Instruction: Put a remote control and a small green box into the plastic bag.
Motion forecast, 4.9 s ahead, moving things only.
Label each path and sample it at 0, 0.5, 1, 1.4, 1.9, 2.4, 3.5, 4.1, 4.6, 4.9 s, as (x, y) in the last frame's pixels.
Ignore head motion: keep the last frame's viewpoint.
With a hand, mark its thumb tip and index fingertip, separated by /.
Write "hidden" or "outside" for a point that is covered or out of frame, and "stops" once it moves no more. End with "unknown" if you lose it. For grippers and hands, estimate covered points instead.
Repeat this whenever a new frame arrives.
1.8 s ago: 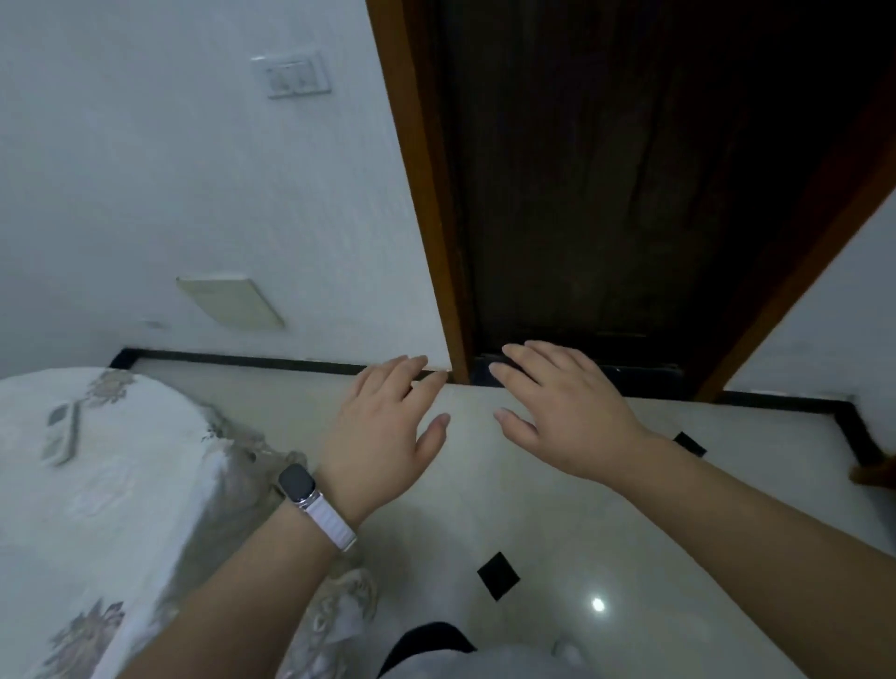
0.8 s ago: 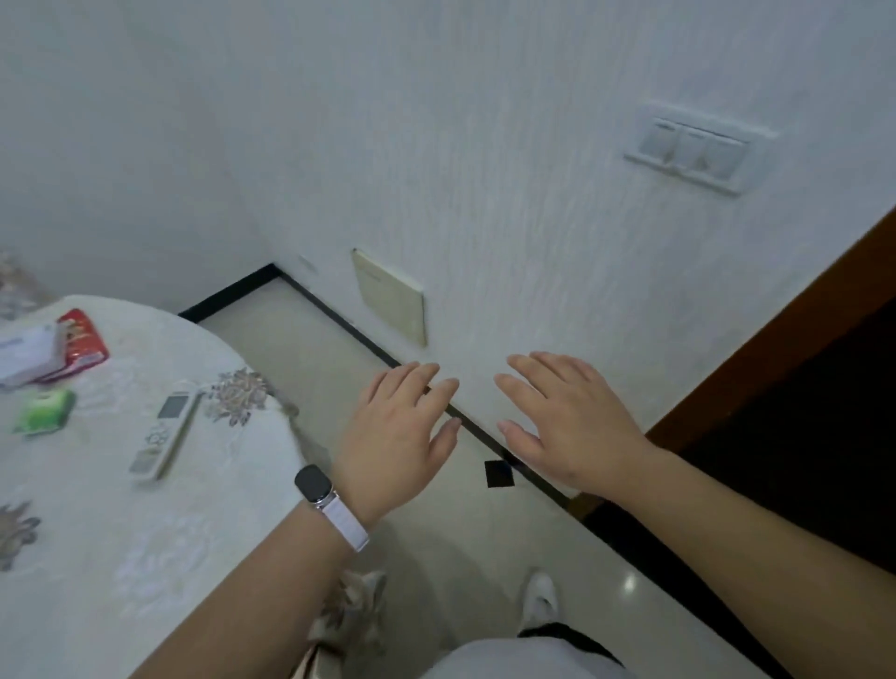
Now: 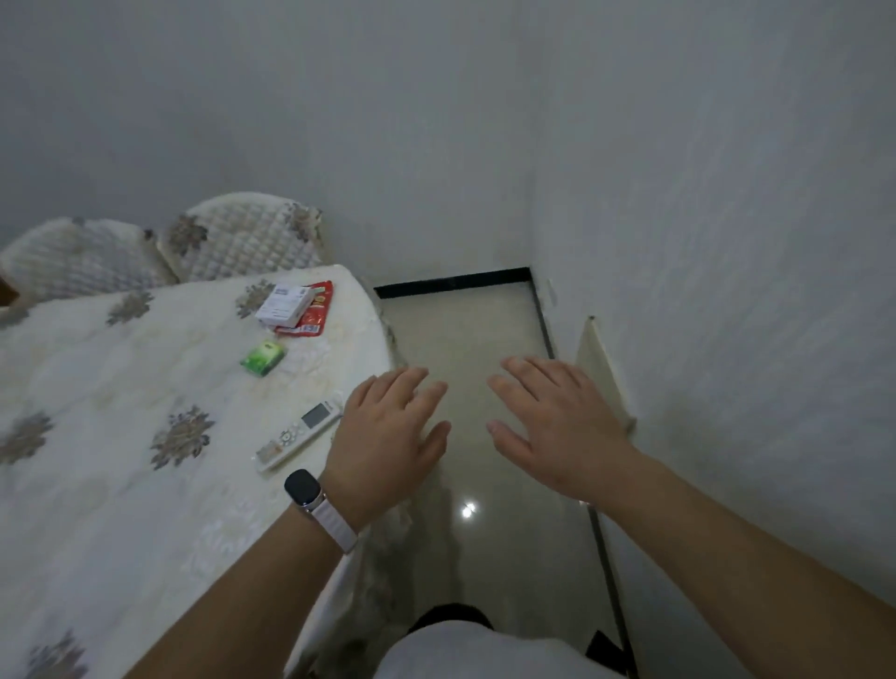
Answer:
white remote control: (297, 434) (297, 434) (297, 434) (297, 434) (295, 426) (284, 435) (288, 573) outside hidden hidden
small green box: (262, 358) (262, 358) (262, 358) (262, 358) (257, 367) (263, 371) (250, 492) outside outside hidden
left hand: (441, 423)/(435, 391) (349, 339)/(340, 326) (274, 349)/(263, 346) (251, 372)/(233, 382) (283, 419)/(266, 462) (295, 421)/(295, 440) (280, 566)/(271, 585) outside unknown
right hand: (496, 421)/(501, 385) (394, 318)/(397, 301) (310, 307)/(309, 299) (267, 322)/(257, 327) (264, 361)/(251, 361) (269, 366)/(247, 365) (250, 487)/(240, 484) outside outside unknown

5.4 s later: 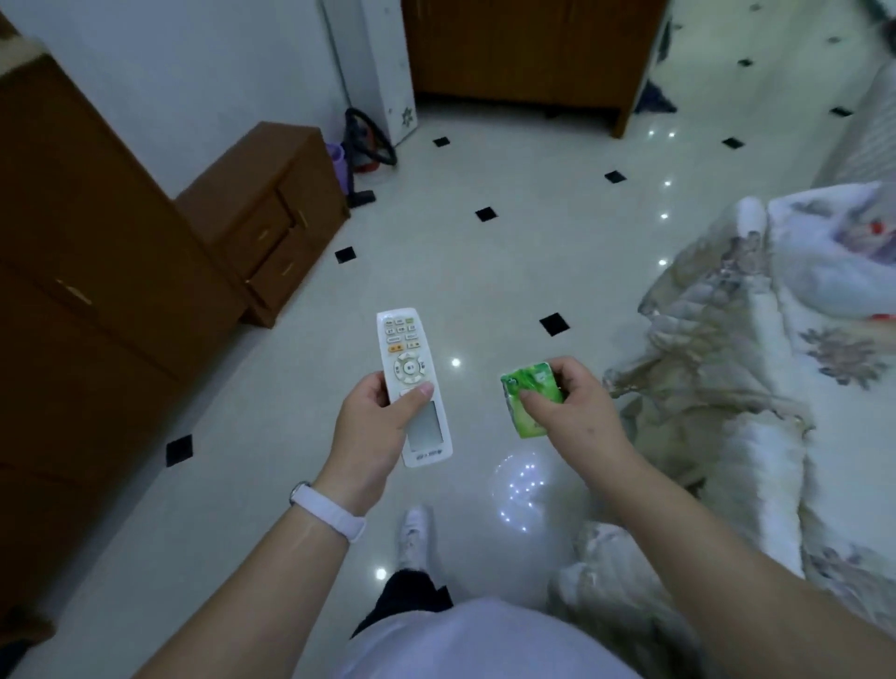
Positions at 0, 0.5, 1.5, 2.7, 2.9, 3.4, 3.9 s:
white remote control: (414, 386) (391, 216) (641, 69) (848, 95) (892, 100) outside outside
small green box: (533, 398) (491, 245) (711, 103) (845, 165) (887, 176) (887, 200) (860, 181)
white and red plastic bag: (843, 255) (843, 255) (843, 255) (843, 255) (843, 255) (843, 255) outside
left hand: (424, 388)/(419, 375) (407, 224)/(405, 217) (644, 82)/(647, 76) (847, 99)/(861, 103) (889, 106)/outside outside outside
right hand: (522, 392)/(531, 382) (487, 242)/(491, 230) (709, 99)/(718, 89) (852, 152)/(865, 156) (885, 165)/outside (890, 184)/outside (860, 171)/(872, 163)

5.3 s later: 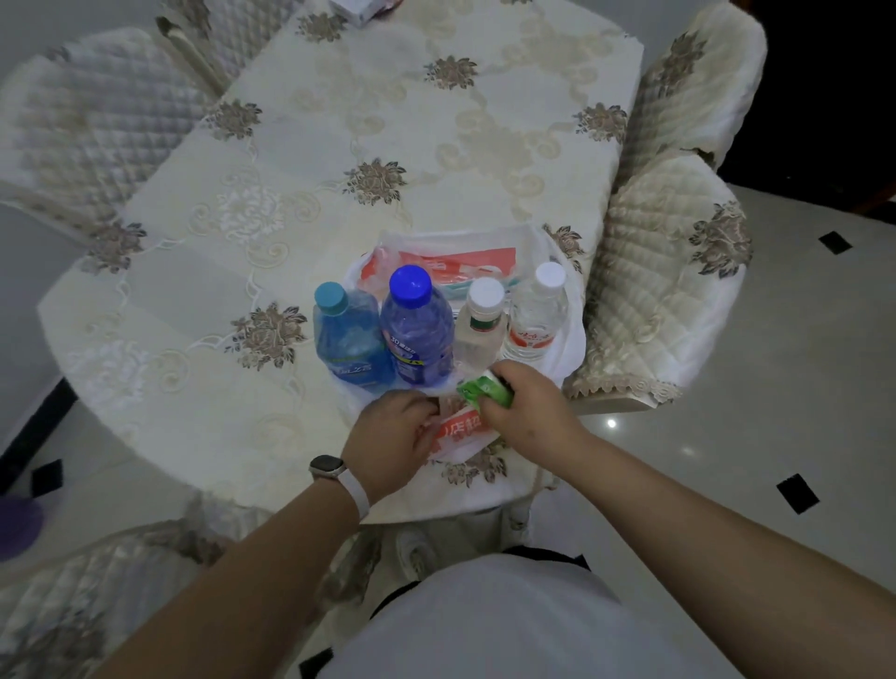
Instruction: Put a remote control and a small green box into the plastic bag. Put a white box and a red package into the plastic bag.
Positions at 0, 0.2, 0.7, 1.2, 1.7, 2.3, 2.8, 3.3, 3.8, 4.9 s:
small green box: (486, 391) (449, 389) (411, 405) (419, 398) (419, 398) (419, 398) hidden hidden hidden hidden
white and red plastic bag: (459, 343) (457, 345) (452, 350) (444, 338) (432, 336) stops
left hand: (439, 423)/(435, 415) (424, 453)/(418, 446) (415, 455)/(422, 457) (444, 440)/(450, 426) (649, 460)/(652, 431) outside outside outside outside outside
right hand: (479, 397)/(484, 392) (445, 397)/(450, 391) (397, 417)/(414, 404) (474, 420)/(490, 409) (701, 449)/(700, 422) outside outside outside outside outside

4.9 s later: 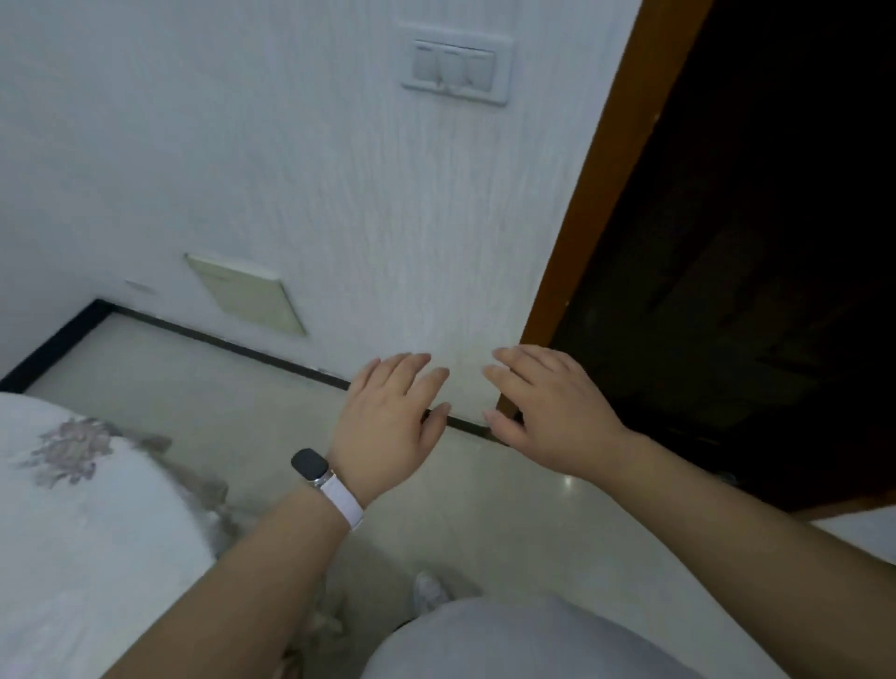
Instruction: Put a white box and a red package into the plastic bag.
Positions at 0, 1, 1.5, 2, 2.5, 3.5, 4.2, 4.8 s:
left hand: (439, 403)/(434, 374) (153, 246)/(128, 238) outside outside outside outside outside outside
right hand: (486, 413)/(487, 374) (187, 223)/(175, 215) (14, 229)/outside outside outside outside outside outside

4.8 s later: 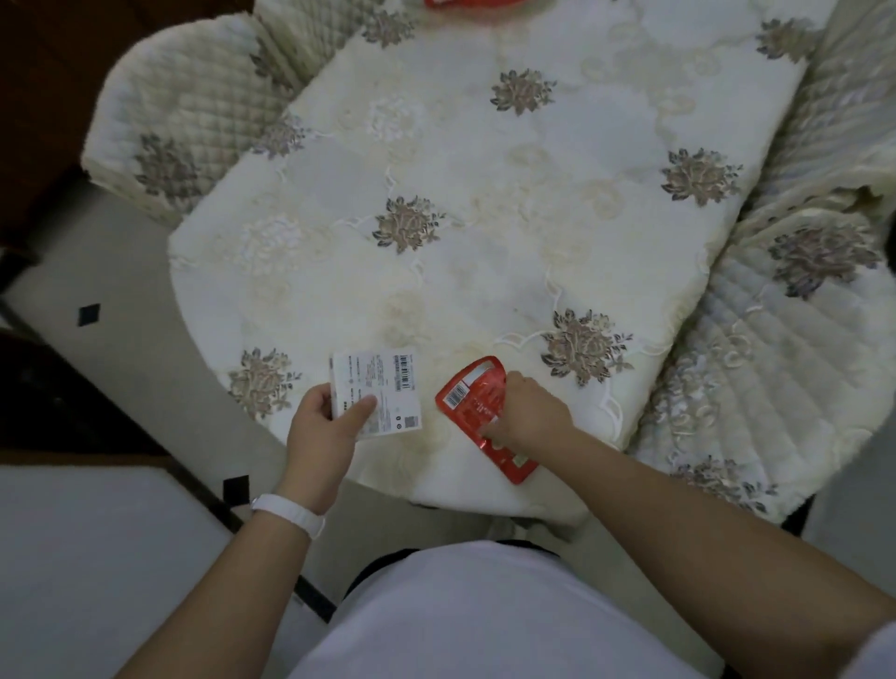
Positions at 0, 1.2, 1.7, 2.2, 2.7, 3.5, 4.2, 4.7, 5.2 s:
white box with barcode: (375, 393) outside outside outside outside outside outside outside outside
red package: (486, 417) (23, 374) outside outside outside outside outside outside outside
left hand: (369, 397)/(355, 387) outside outside outside outside outside outside outside outside
right hand: (478, 427)/(504, 391) (56, 374)/(59, 352) outside/(3, 267) outside outside outside outside outside outside

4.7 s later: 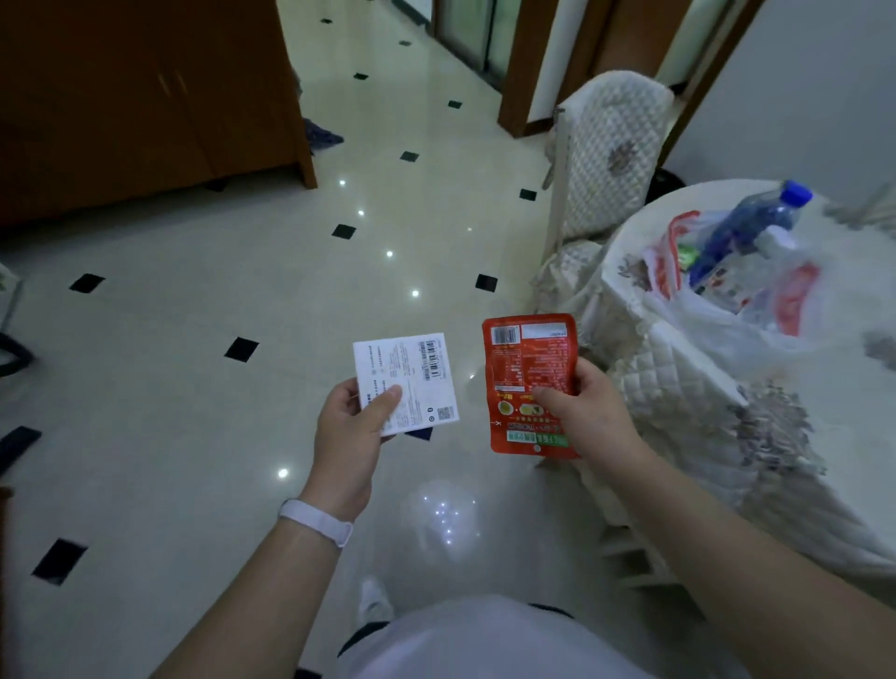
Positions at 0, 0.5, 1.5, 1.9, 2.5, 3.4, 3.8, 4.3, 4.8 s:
white box with barcode: (406, 384) (471, 291) (623, 188) (629, 183) (670, 193) (710, 251) (692, 274) (699, 269) (699, 269)
red package: (532, 385) (555, 285) (722, 164) (710, 175) (713, 180) (741, 170) stops
white and red plastic bag: (735, 280) (735, 280) (735, 280) (735, 280) (735, 280) (719, 275) (723, 280) (723, 275) (711, 292)
left hand: (394, 390)/(383, 380) (461, 285)/(454, 278) (619, 172)/(620, 171) (628, 162)/(631, 163) (672, 170)/(675, 173) (710, 222)/(732, 222) (696, 240)/(709, 252) (711, 200)/(694, 201) (720, 221)/(726, 220)
right hand: (533, 384)/(536, 365) (558, 311)/(564, 292) (722, 207)/(724, 209) (711, 226)/(711, 229) (708, 232)/(722, 232) (664, 244)/(669, 246) (661, 258)/(665, 253) (709, 276)/(715, 290) (731, 305)/(719, 309)

